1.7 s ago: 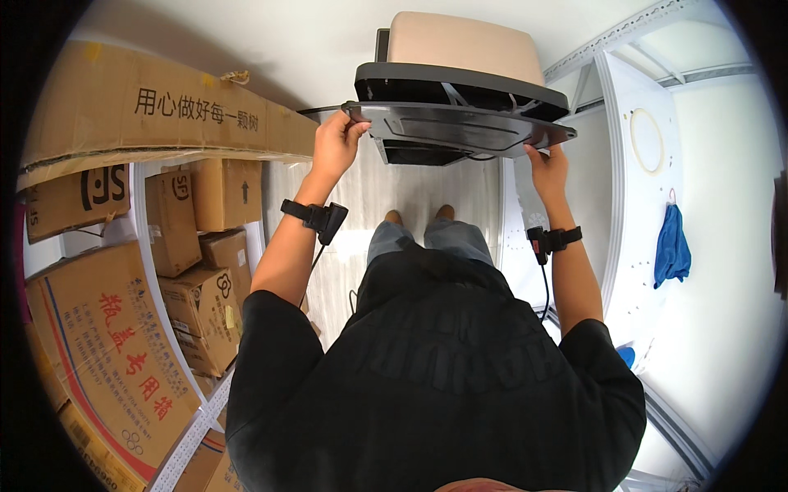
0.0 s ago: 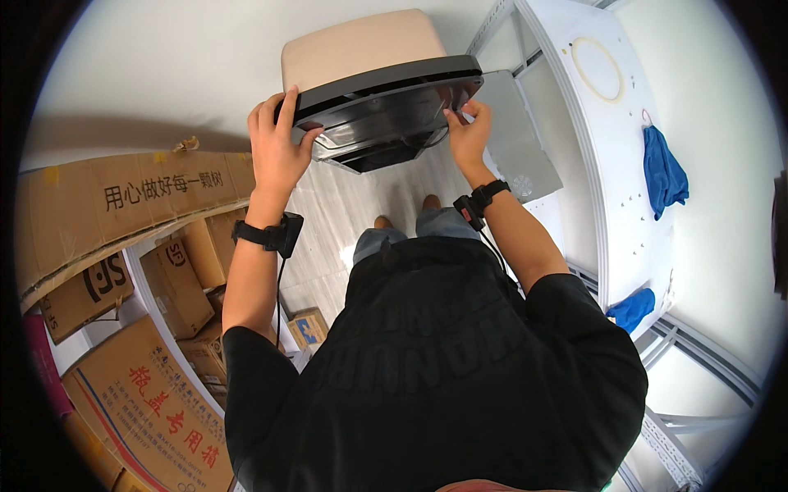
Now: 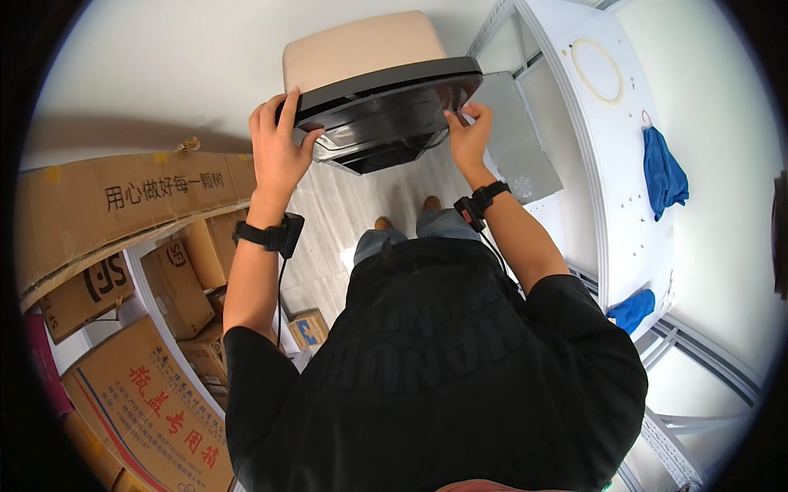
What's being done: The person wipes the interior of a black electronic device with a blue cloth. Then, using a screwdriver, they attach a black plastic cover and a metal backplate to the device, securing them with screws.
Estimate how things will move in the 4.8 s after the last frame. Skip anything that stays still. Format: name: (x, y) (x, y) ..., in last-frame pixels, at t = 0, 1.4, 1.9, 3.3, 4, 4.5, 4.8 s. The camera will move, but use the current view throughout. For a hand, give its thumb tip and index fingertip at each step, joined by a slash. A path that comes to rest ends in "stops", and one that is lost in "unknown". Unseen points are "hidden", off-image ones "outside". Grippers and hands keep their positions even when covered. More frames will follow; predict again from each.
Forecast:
black plastic back cover: (384, 119) (379, 120) (384, 115) (363, 105) stops
gray-handled screwdriver: hidden hidden hidden (636, 333) (617, 258) (531, 239) (462, 223)
small metal screw: hidden hidden hidden (635, 203) (594, 198) (470, 172) (397, 155)
left hand: (316, 128)/(299, 87) (365, 99)/(354, 79) (366, 99)/(357, 75) (633, 206)/(635, 200) (587, 190)/(592, 195) (462, 167)/(473, 172) (391, 150)/(401, 154)
right hand: (447, 113)/(468, 105) (404, 94)/(417, 64) (432, 101)/(438, 73) (627, 335)/(633, 337) (618, 276)/(621, 263) (543, 261)/(543, 243) (478, 247)/(478, 228)

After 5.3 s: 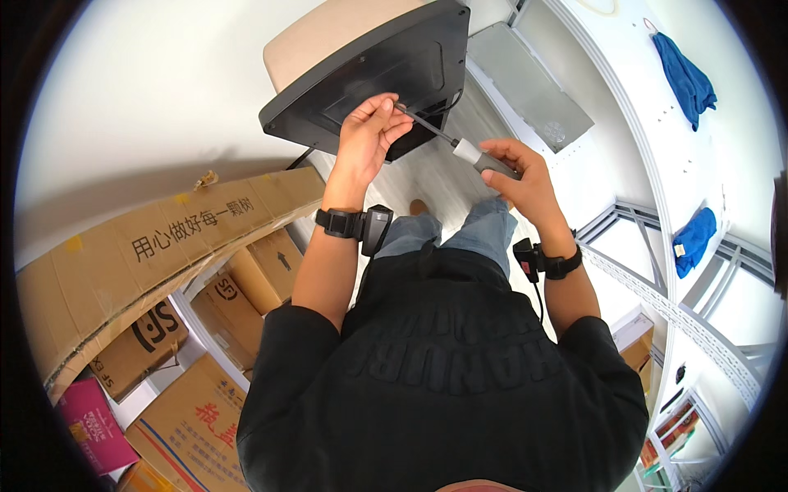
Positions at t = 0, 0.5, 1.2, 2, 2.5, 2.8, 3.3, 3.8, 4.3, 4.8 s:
gray-handled screwdriver: (467, 151) (426, 128) (414, 116) (414, 113) (415, 114) (411, 116) (417, 116) (414, 119) (468, 122) (642, 201)
small metal screw: (395, 103) (366, 57) (362, 53) (365, 56) (367, 57) (366, 58) (367, 56) (368, 60) hidden hidden
left hand: (386, 99)/(398, 98) (365, 65)/(380, 59) (355, 61)/(350, 32) (358, 58)/(354, 35) (358, 60)/(356, 36) (359, 61)/(356, 37) (359, 61)/(357, 38) (358, 64)/(357, 40) (361, 61)/(352, 29) (625, 132)/(630, 125)
right hand: (486, 176)/(483, 152) (439, 162)/(443, 133) (431, 165)/(444, 118) (423, 159)/(469, 127) (430, 153)/(457, 130) (434, 147)/(454, 127) (442, 136)/(453, 121) (423, 147)/(436, 131) (477, 158)/(486, 136) (636, 226)/(645, 214)

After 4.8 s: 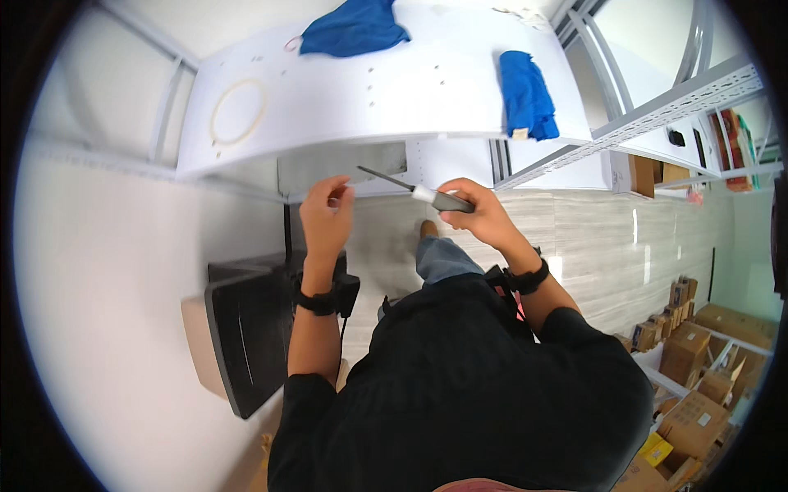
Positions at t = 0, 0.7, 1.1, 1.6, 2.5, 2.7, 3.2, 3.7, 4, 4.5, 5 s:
gray-handled screwdriver: (424, 194) (500, 123) (445, 117) (380, 168) (306, 295) (290, 289) (274, 288) (262, 290) stops
small metal screw: (437, 66) (443, 60) (392, 68) (299, 159) (221, 327) (214, 317) (204, 310) (198, 314) stops
left hand: (348, 189)/(345, 177) (429, 74)/(425, 73) (371, 91)/(377, 96) (298, 179)/(306, 176) (236, 298)/(249, 288) (227, 306)/(228, 299) (224, 290)/(209, 278) stops
right hand: (443, 217)/(440, 194) (509, 145)/(511, 129) (466, 132)/(460, 119) (404, 169)/(393, 160) (327, 300)/(319, 287) (310, 294)/(303, 282) (293, 293)/(288, 281) (295, 301)/(278, 272) (288, 288)/(285, 261) (284, 285)/(289, 259) (284, 285)/(288, 254)

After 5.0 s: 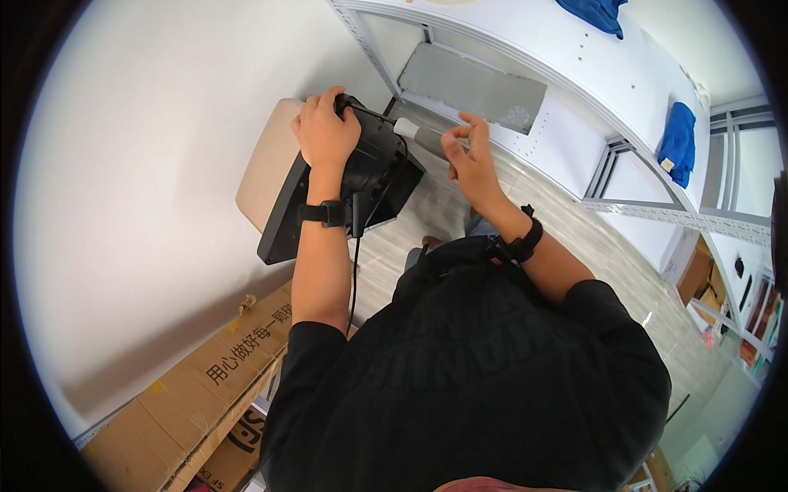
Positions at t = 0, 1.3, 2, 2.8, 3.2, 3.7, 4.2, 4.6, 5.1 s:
gray-handled screwdriver: (406, 129) (481, 120) (611, 96) (594, 73) (515, 117) (408, 252) (364, 280) (337, 282) (326, 283)
small metal screw: (586, 36) (586, 36) (586, 36) (546, 27) (440, 100) (343, 245) (305, 268) (274, 267) (275, 267)
left hand: (345, 110)/(341, 93) (357, 105)/(348, 83) (568, 43)/(564, 34) (536, 27)/(541, 29) (429, 107)/(437, 104) (339, 242)/(346, 238) (300, 261)/(311, 259) (282, 254)/(254, 246) (281, 248)/(263, 238)
right hand: (444, 139)/(460, 117) (522, 143)/(506, 134) (622, 127)/(616, 108) (614, 91)/(602, 76) (547, 126)/(526, 114) (442, 258)/(419, 246) (390, 292)/(374, 276) (361, 297)/(348, 277) (355, 307)/(339, 280)

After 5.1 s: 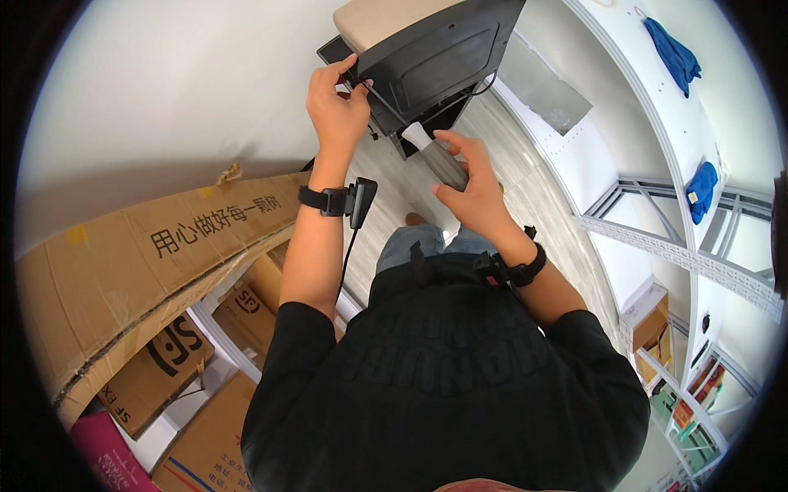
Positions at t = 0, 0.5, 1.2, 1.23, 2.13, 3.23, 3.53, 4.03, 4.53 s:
gray-handled screwdriver: (417, 135) (420, 129) (417, 129) (418, 129) (418, 130) (555, 126) (639, 141) (670, 152) (677, 131)
left hand: (362, 83)/(355, 57) (362, 82)/(358, 57) (362, 78)/(353, 54) (363, 78)/(354, 54) (359, 80)/(357, 55) (449, 67)/(448, 46) (601, 75)/(603, 72) (651, 81)/(651, 76) (654, 83)/(653, 82)
right hand: (437, 180)/(441, 136) (440, 164)/(462, 134) (446, 153)/(461, 132) (445, 155)/(461, 133) (441, 159)/(439, 144) (572, 154)/(563, 140) (643, 165)/(638, 154) (671, 171)/(670, 162) (678, 147)/(679, 142)

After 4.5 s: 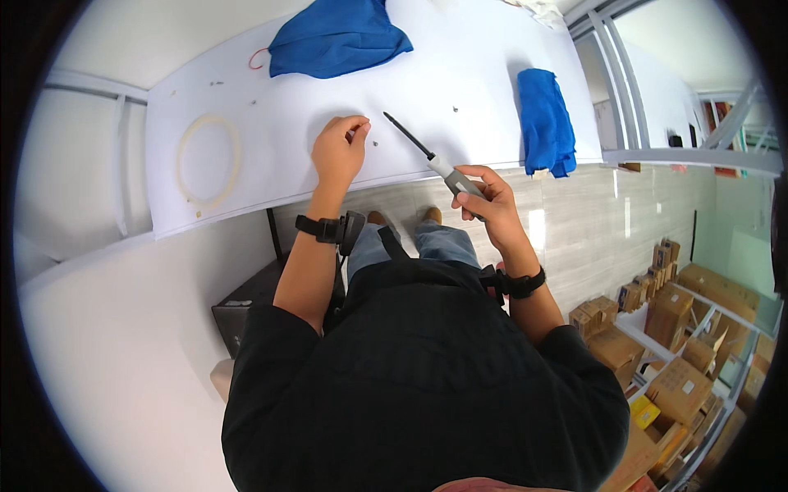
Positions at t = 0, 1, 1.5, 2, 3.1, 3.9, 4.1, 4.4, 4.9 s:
gray-handled screwdriver: (441, 166) (373, 351) (356, 411) (347, 407) stops
small metal screw: (368, 122) (330, 377) (321, 416) (312, 414) (312, 417) (313, 418) (312, 419) stops
left hand: (365, 126)/(364, 123) (326, 373)/(329, 367) (319, 411)/(320, 406) (309, 401)/(309, 396) (308, 398)/(297, 404) stops
right hand: (459, 197)/(456, 172) (400, 346)/(378, 339) (377, 413)/(362, 402) (364, 412)/(355, 400) (356, 403)/(353, 389) (355, 404)/(356, 392) (353, 403)/(354, 395) (353, 404)/(354, 396) (356, 411)/(356, 400)

